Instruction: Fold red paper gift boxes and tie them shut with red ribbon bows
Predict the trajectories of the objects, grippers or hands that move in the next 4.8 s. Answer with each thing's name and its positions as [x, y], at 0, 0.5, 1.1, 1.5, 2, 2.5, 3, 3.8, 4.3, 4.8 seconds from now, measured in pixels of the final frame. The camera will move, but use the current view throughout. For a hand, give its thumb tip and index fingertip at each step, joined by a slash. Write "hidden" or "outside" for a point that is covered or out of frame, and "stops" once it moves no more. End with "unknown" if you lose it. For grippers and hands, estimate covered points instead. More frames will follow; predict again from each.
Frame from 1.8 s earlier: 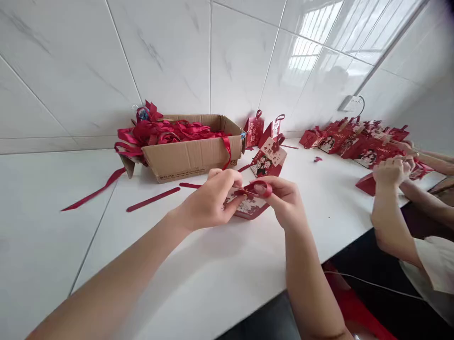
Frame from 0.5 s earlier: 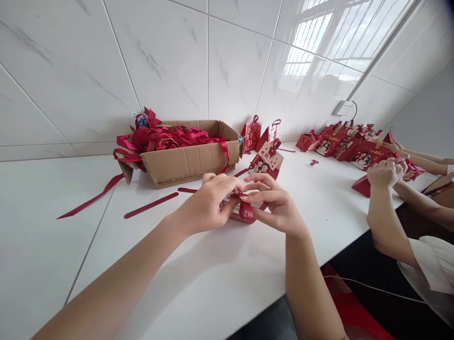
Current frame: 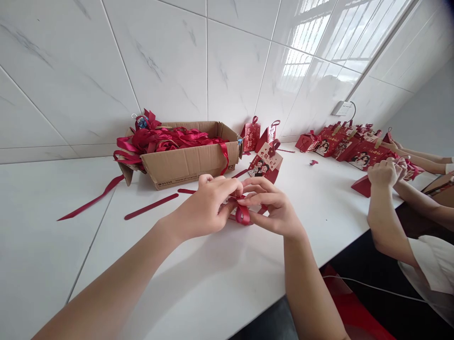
left hand: [231, 202]/[239, 203] [229, 194]/[237, 195] [231, 194]/[237, 195] [234, 193]/[236, 194] [235, 195]/[238, 191] [240, 194]/[239, 193] [240, 192]/[241, 187] [239, 196]/[242, 188] stops
right hand: [247, 214]/[239, 208] [244, 201]/[236, 196] [240, 200]/[241, 194] [237, 199]/[244, 189] [242, 199]/[239, 195] [240, 196]/[243, 192] [245, 193]/[243, 189] [245, 196]/[243, 193] [247, 197]/[244, 195] [248, 202]/[249, 197]

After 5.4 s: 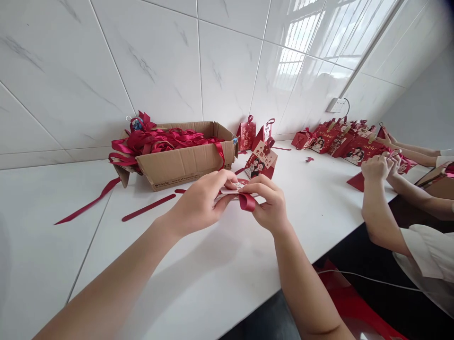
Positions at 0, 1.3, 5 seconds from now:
red triangular gift box with white tag and loop handle: [236, 196] [238, 190] [261, 168]
left hand: [233, 194]/[237, 187] [217, 194]/[240, 183] unknown
right hand: [243, 194]/[238, 195] [256, 184]/[270, 166] [226, 206]/[214, 194]

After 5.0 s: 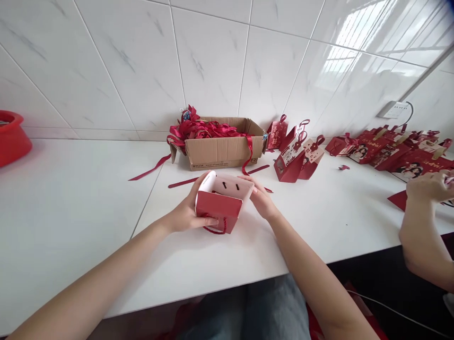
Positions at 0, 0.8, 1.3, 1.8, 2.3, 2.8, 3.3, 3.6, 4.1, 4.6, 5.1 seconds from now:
red gift box with rounded flaps and cord handles: [222, 203] [219, 214] [217, 218] [217, 217] [218, 215] [208, 211] [211, 213] [207, 211] [208, 211] [203, 209] [203, 208]
red satin ribbon: [247, 162] [247, 162] [247, 162] [247, 162] [245, 171] [259, 151] [243, 164] [230, 174] [226, 182] [239, 199] [239, 200]
right hand: [249, 188]/[239, 178] [232, 211]/[228, 209] [228, 212]/[225, 205] [225, 209]/[224, 211] [261, 189]/[266, 191] [350, 159]/[318, 172] unknown

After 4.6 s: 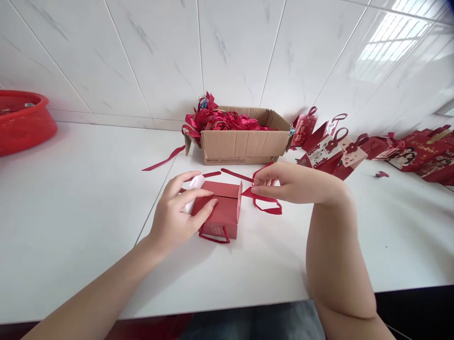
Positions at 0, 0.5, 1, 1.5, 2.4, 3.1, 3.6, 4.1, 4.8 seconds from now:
red gift box with rounded flaps and cord handles: [219, 212] [218, 210] [219, 210] [220, 209] [222, 210] [226, 224] [231, 225] [232, 233] [232, 231]
red satin ribbon: [264, 206] [265, 208] [266, 207] [265, 204] [262, 207] [256, 212] [257, 209] [255, 218] [256, 225]
left hand: [209, 198]/[210, 194] [211, 199]/[212, 195] [212, 201]/[213, 197] [211, 200]/[213, 196] [214, 202]/[215, 198] [219, 216]/[227, 214] stops
right hand: [253, 193]/[274, 197] [255, 191]/[275, 196] [250, 193]/[266, 199] [247, 195]/[248, 184] [246, 207]/[240, 196] [255, 200]/[245, 196] [236, 185]/[241, 177] [222, 201]/[231, 195] [223, 201]/[229, 191]

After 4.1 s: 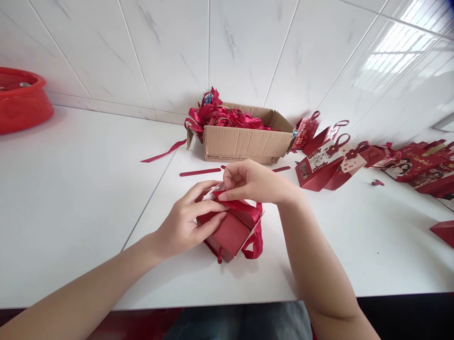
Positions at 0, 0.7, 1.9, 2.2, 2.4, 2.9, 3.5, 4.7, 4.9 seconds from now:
red satin ribbon: [253, 217] [253, 224] [248, 229] [240, 214] [237, 202] [239, 224] [227, 221] [241, 208] [236, 204]
left hand: [219, 211]/[228, 211] [218, 213]/[228, 211] [222, 214]/[231, 218] [221, 222]/[235, 218] [215, 216]/[235, 219] [215, 222]/[232, 228] [214, 207]/[233, 216] [213, 228]/[227, 202] [225, 235]/[221, 203]
right hand: [223, 198]/[232, 192] [224, 197]/[230, 188] [222, 194]/[219, 194] [256, 162]/[248, 149] [322, 127]/[323, 97] unknown

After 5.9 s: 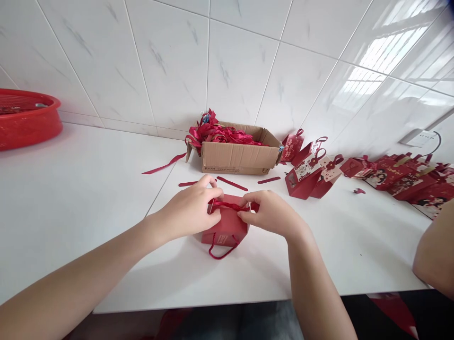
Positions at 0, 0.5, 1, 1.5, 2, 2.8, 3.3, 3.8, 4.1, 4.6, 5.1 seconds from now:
red satin ribbon: [228, 205] [222, 201] [215, 200] [229, 201] [229, 201] [234, 200] [235, 202] [241, 195] [245, 186] [237, 195] [239, 200]
left hand: [217, 210]/[216, 210] [220, 215]/[208, 193] [203, 187]/[210, 198] [220, 187]/[219, 201] [232, 190]/[237, 202] [249, 183]/[240, 199] [251, 191]/[244, 198] [249, 217]/[248, 208] [251, 197]/[248, 201] [249, 189]/[249, 197] [252, 197]/[247, 198]
right hand: [245, 215]/[241, 217] [241, 211]/[238, 214] [237, 207]/[238, 209] [243, 191]/[246, 196] [243, 198]/[245, 194] [241, 202]/[239, 197] [247, 195]/[248, 196] [281, 180]/[267, 175] [286, 180]/[273, 162] [241, 204]/[238, 190] [243, 212]/[234, 200]

